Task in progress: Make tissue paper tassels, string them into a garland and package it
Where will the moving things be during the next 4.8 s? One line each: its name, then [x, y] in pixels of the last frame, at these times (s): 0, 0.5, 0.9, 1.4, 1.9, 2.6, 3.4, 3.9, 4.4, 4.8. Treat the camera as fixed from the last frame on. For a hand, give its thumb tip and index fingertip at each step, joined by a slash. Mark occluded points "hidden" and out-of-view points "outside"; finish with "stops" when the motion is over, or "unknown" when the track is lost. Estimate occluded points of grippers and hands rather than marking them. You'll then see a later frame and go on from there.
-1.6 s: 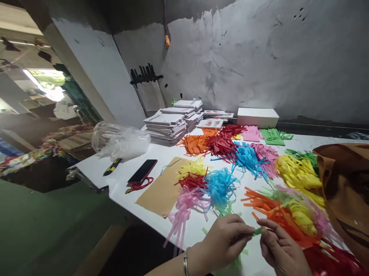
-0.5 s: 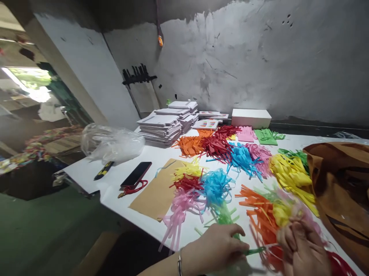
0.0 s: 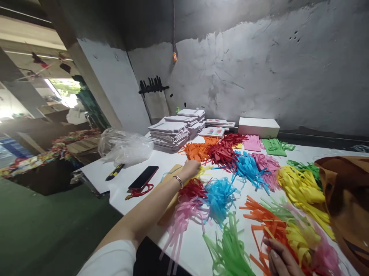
yellow paper tassel: [199, 172] [228, 218] [240, 254] [237, 262] [242, 266] [250, 262] [222, 239] [245, 271] stops
pink paper tassel: [184, 216] [184, 216] [184, 216] [184, 216] [184, 216] [184, 216] [184, 216] [203, 222] [234, 231] [239, 233]
white string with needle: hidden hidden hidden [257, 249] [253, 246] [252, 248] [271, 258] [257, 251] [242, 244] [246, 243]
left hand: [205, 167]/[203, 163] [221, 222]/[224, 222] [232, 233]/[239, 226] [245, 237]/[248, 250] [245, 242]/[248, 253] [246, 243]/[249, 255] [252, 266]/[253, 267] unknown

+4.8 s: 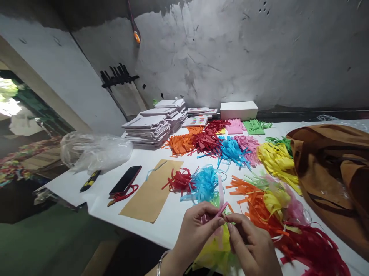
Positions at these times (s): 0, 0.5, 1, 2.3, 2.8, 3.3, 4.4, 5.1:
green paper tassel: [229, 242] [229, 242] [229, 242] [229, 242] [229, 242] [243, 227] [254, 214] [254, 214]
yellow paper tassel: [216, 251] [216, 251] [216, 251] [216, 251] [216, 251] [238, 214] [257, 204] [257, 204]
pink paper tassel: [218, 213] [219, 214] [222, 213] [224, 217] [222, 220] [244, 192] [263, 189] [263, 189]
red paper tassel: [180, 181] [180, 181] [180, 181] [180, 181] [180, 181] hidden [211, 230] [169, 200]
white string with needle: [227, 220] [227, 221] [229, 221] hidden hidden hidden [284, 226] [287, 226]
left hand: [224, 218]/[221, 219] [225, 220]/[223, 219] [222, 219]/[224, 218] [228, 232]/[234, 233] [213, 213]/[222, 205] unknown
right hand: [228, 226]/[222, 224] [228, 227]/[221, 227] [229, 225]/[226, 231] [233, 216]/[234, 224] [242, 221]/[241, 224] [252, 205]/[248, 206] [245, 223]/[235, 216] [249, 225]/[238, 218]

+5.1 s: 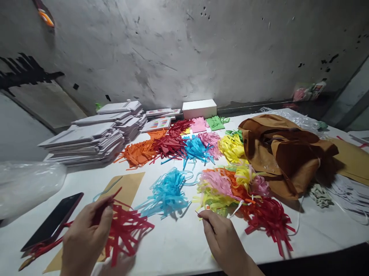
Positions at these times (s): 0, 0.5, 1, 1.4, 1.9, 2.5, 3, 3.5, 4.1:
green paper tassel: [219, 205] [219, 205] [213, 201] [207, 198] [199, 193] [183, 211] [191, 221] stops
yellow paper tassel: [212, 198] [212, 198] [212, 198] [202, 193] [190, 188] [171, 200] [176, 214] stops
pink paper tassel: [216, 182] [216, 182] [216, 182] [216, 182] [183, 184] [161, 196] [169, 201] stops
red paper tassel: [124, 226] [116, 221] stops
white string with needle: [236, 209] [237, 207] [232, 208] [225, 218] [220, 194] [221, 199] [240, 196] [231, 189] [253, 190]
red, pink and yellow tassel garland: [261, 196] [261, 196] [261, 196] [253, 193] [257, 204] [257, 199] [255, 195] [254, 202] [256, 204]
left hand: [112, 205]/[113, 197] [195, 212]/[200, 197] [232, 206]/[233, 211] [219, 208]/[227, 209] [189, 200]/[193, 202] [167, 209]/[173, 204] [239, 211]/[240, 200] [198, 194]/[201, 195] [241, 212]/[237, 190]
right hand: [207, 221]/[197, 219] [205, 246]/[193, 241] unknown

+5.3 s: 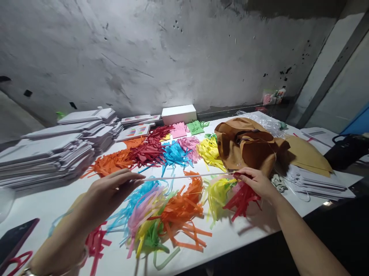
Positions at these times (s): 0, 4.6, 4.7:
blue paper tassel: [137, 198] [119, 154] [112, 156]
white string with needle: [190, 176] hidden [212, 239]
red, pink and yellow tassel garland: [234, 196] [218, 185] [218, 185]
left hand: [141, 180]/[143, 181] [123, 157]/[125, 158] [129, 172]/[132, 176]

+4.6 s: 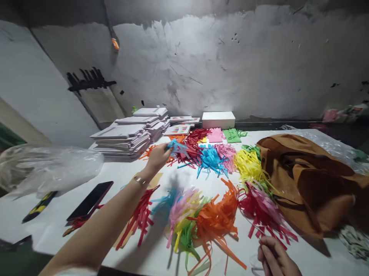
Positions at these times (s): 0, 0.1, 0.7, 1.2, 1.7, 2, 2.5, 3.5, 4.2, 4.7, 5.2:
blue paper tassel: [177, 148] [178, 150] outside [235, 274] [233, 273] [235, 270] [215, 260] [225, 275] stops
orange paper tassel: [218, 218] [218, 218] [218, 218] [218, 218] [218, 218] [218, 218] [218, 218] [227, 212] [227, 219] stops
white string with needle: hidden [262, 275] [255, 249] outside outside outside outside hidden [239, 257] [238, 257] hidden
left hand: [178, 151]/[178, 152] [185, 166]/[185, 171] outside [238, 257]/[235, 249] [237, 257]/[232, 253] [236, 271]/[246, 268] outside [223, 212]/[225, 209] [231, 222]/[230, 232] [230, 224]/[226, 237] [230, 224]/[226, 238]

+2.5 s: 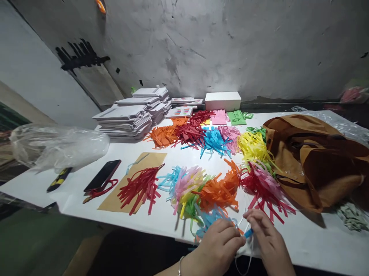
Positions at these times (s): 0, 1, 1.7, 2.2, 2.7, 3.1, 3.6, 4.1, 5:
blue paper tassel: [216, 225] [225, 237] stops
orange paper tassel: [220, 191] [229, 186] [228, 193] [227, 194] [228, 195] [227, 195] [227, 195] [227, 195] [224, 195]
white string with needle: [245, 249] hidden [239, 223] [238, 224] hidden hidden hidden hidden hidden
left hand: [241, 243]/[248, 243] [225, 186]/[226, 184] [232, 196]/[231, 203] [231, 197]/[227, 207] [231, 197]/[227, 208] [231, 197]/[228, 207] [229, 199]/[229, 205] [230, 198]/[229, 204] [226, 202]/[227, 207]
right hand: [253, 215]/[251, 220] [238, 203]/[230, 199] [240, 197]/[234, 198] [239, 201]/[234, 201] [240, 202]/[235, 204] [239, 202]/[234, 203] [240, 204]/[235, 203] [239, 205]/[234, 202] [234, 209]/[229, 212]

